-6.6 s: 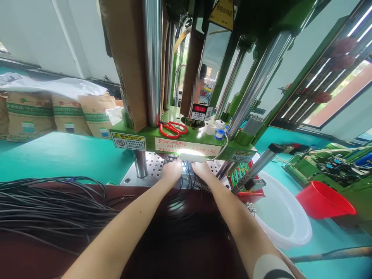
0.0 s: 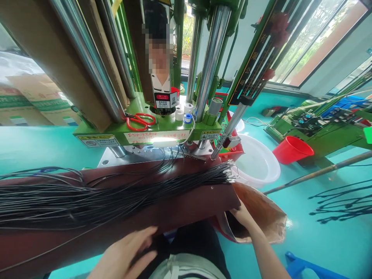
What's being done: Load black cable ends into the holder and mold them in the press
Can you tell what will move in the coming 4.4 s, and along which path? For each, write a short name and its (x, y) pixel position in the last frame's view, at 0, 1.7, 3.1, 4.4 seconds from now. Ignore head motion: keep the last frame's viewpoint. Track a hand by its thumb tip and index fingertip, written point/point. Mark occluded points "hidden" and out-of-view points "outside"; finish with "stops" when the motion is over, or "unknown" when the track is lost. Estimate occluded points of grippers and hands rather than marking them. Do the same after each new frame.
slotted metal cable holder bar: (196, 157) (196, 157) (192, 156) (205, 164)
small bunch of black cables with metal plugs: hidden (209, 214) (186, 188) (202, 193)
left hand: (147, 254)/(153, 231) (205, 270)/(201, 259) (191, 182)/(190, 188) (212, 191)/(206, 196)
right hand: (228, 204)/(226, 191) (202, 212)/(189, 223) (202, 156)/(198, 154) (214, 186)/(208, 178)

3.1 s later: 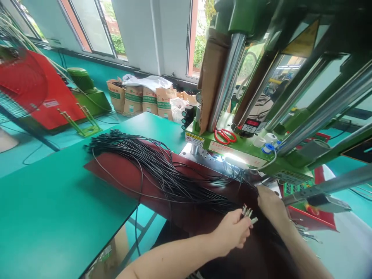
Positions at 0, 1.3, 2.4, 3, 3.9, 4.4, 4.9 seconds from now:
slotted metal cable holder bar: (251, 187) (274, 208) (274, 213) (264, 210) (256, 213) (254, 212) (253, 211)
small bunch of black cables with metal plugs: (244, 219) (258, 238) (245, 219) (255, 232) (251, 241) stops
left hand: (253, 217)/(249, 222) (275, 247)/(262, 246) (257, 215)/(255, 217) (266, 234)/(255, 235) (256, 225)/(246, 225) (253, 223)/(245, 223) (254, 219)/(246, 220)
right hand: (263, 194)/(257, 189) (279, 243)/(268, 225) (281, 243)/(270, 225) (276, 245)/(264, 225) (272, 246)/(259, 226) (271, 246)/(259, 226) (268, 246)/(258, 225)

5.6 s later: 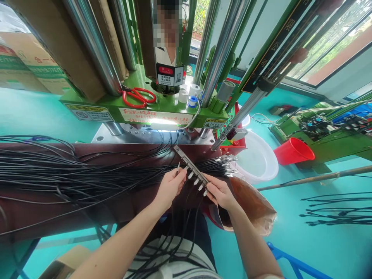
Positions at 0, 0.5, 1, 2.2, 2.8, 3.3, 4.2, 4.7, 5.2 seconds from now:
slotted metal cable holder bar: (191, 166) (192, 164) (195, 164) (197, 165) (194, 165) (194, 165) (203, 164) (173, 158) (178, 159)
small bunch of black cables with metal plugs: (191, 188) (190, 188) (192, 187) (192, 185) (190, 184) (189, 184) (197, 179) (176, 173) (180, 171)
left hand: (187, 168)/(182, 179) (185, 166)/(186, 176) (181, 181)/(186, 171) (178, 166)/(181, 169) (183, 167)/(182, 175) (181, 167)/(180, 176) (190, 182)/(189, 170) (156, 161)/(158, 157) (168, 133)/(165, 135)
right hand: (207, 183)/(200, 173) (208, 183)/(200, 173) (211, 183)/(203, 172) (211, 184)/(204, 174) (210, 184)/(202, 174) (209, 184)/(201, 174) (220, 175)/(215, 170) (194, 157)/(187, 158) (192, 152)/(187, 151)

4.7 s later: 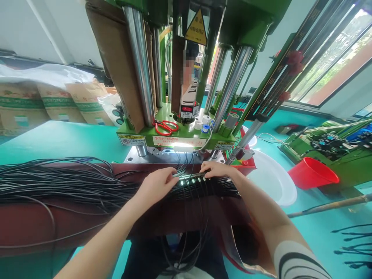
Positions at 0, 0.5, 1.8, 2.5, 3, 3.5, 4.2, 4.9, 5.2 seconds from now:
slotted metal cable holder bar: hidden hidden hidden hidden hidden hidden (181, 151) (190, 161) (185, 162)
small bunch of black cables with molded ends: (184, 164) (185, 163) (184, 159) (185, 158) (186, 154) (190, 156) (119, 196) (46, 164) (28, 156)
left hand: (177, 178)/(177, 175) (184, 154)/(181, 156) (185, 149)/(188, 150) (186, 150)/(188, 150) (186, 145)/(189, 145) (190, 144)/(197, 146) (149, 185)/(144, 199) unknown

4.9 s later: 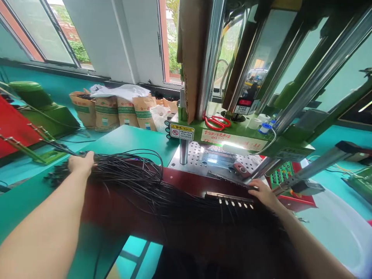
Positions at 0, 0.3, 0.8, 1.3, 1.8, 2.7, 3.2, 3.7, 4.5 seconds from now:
slotted metal cable holder bar: (230, 198) (230, 198) (230, 198) (230, 198) (230, 198) (230, 198) (230, 198) (230, 198) (232, 183)
small bunch of black cables with molded ends: (130, 164) (120, 155) (139, 157) (154, 156) (157, 161) (157, 161) (165, 155) (167, 163) (167, 163)
small bunch of black cables with metal plugs: (236, 212) (236, 212) (236, 212) (236, 212) (236, 212) (236, 212) (236, 212) (237, 213) (241, 204)
right hand: (250, 189)/(249, 187) (251, 192)/(248, 186) (259, 205)/(255, 197) (266, 218)/(260, 209) (267, 221)/(261, 211) (267, 221)/(258, 210) (266, 222)/(258, 211) (264, 207)/(254, 198) (261, 187)/(250, 184)

